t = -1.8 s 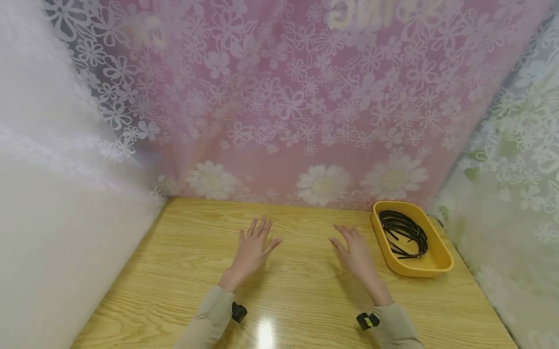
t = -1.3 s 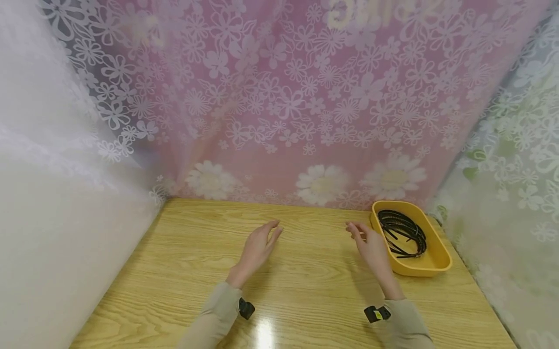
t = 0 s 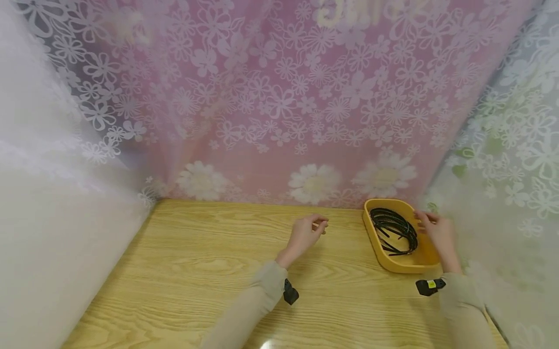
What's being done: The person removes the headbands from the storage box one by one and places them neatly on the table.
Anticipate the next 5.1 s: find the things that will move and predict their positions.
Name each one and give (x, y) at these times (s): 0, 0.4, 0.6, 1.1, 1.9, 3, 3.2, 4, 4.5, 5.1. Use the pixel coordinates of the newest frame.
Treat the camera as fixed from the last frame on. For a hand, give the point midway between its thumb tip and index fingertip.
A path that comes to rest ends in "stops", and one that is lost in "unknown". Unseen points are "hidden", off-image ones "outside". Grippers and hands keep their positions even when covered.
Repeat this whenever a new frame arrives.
yellow plastic storage box: (402, 236) (402, 236) (402, 236) (401, 236) (396, 238) (386, 241) (382, 241) (374, 242) (364, 243) (353, 242)
left hand: (334, 221) (350, 227) (355, 229) (364, 236) (376, 246) (367, 249) (363, 249) (353, 249) (343, 248) (332, 247)
right hand: (421, 211) (433, 220) (433, 224) (432, 228) (426, 232) (417, 234) (414, 235) (403, 239) (395, 238) (384, 236)

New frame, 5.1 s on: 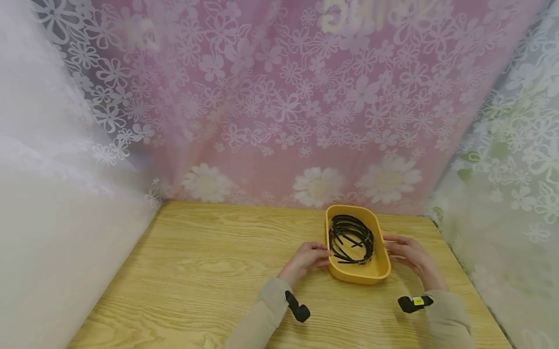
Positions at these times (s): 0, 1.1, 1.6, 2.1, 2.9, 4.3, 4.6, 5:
yellow plastic storage box: (357, 244) (334, 241) (324, 239) (312, 237) (301, 237) (300, 242) (300, 247) (300, 252)
left hand: (335, 250) (313, 247) (303, 245) (291, 243) (280, 242) (281, 239) (280, 242) (279, 249)
right hand: (388, 240) (365, 236) (355, 233) (343, 231) (333, 230) (333, 235) (333, 240) (334, 246)

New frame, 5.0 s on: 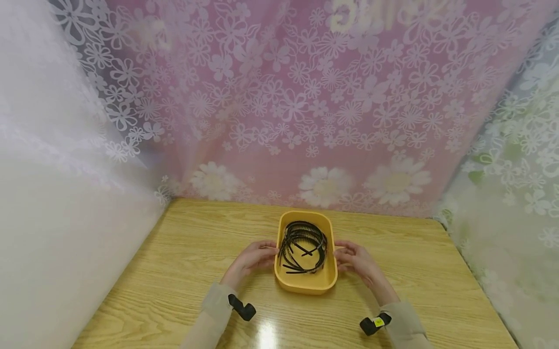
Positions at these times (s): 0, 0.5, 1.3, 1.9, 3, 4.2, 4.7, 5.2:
yellow plastic storage box: (306, 252) (305, 261) (305, 269) stops
left hand: (285, 248) (284, 256) (282, 265) (283, 243) unknown
right hand: (339, 247) (340, 255) (340, 263) (340, 262) (323, 232) (317, 234) stops

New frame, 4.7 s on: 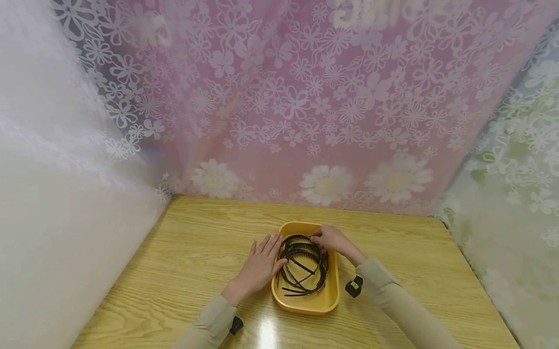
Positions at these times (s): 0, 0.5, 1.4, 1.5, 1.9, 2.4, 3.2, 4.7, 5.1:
thin black toothed headband: (303, 254) (303, 253) (310, 250) (312, 249) (322, 245) (334, 240) (359, 234) (363, 244) (363, 245)
right hand: (315, 238) (317, 235) (328, 230) (330, 229) (338, 223) (350, 218) (373, 214) (373, 228) (372, 229)

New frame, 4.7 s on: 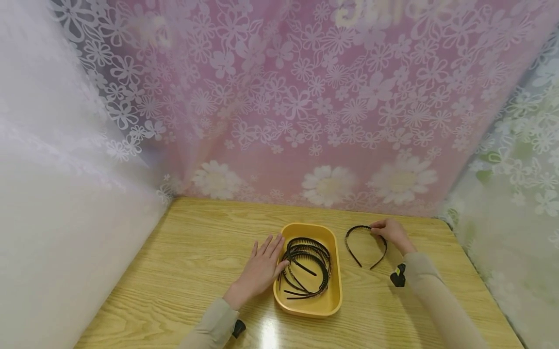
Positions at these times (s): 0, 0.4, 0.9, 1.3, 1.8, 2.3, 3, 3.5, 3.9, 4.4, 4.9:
right hand: (376, 229) (375, 230) (374, 221) (372, 217) (359, 215) (338, 215) (318, 230) (316, 240) stops

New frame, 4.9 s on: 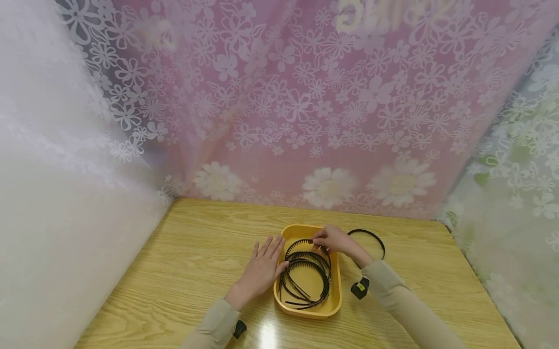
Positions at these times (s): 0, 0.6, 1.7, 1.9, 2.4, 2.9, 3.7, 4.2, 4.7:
wider black toothed headband: (308, 259) (313, 250) (344, 239) (352, 239) (369, 241) (390, 241) (415, 244) (417, 252) (417, 254)
right hand: (317, 241) (326, 230) (358, 219) (366, 221) (384, 223) (406, 224) (433, 225) (435, 233) (433, 238)

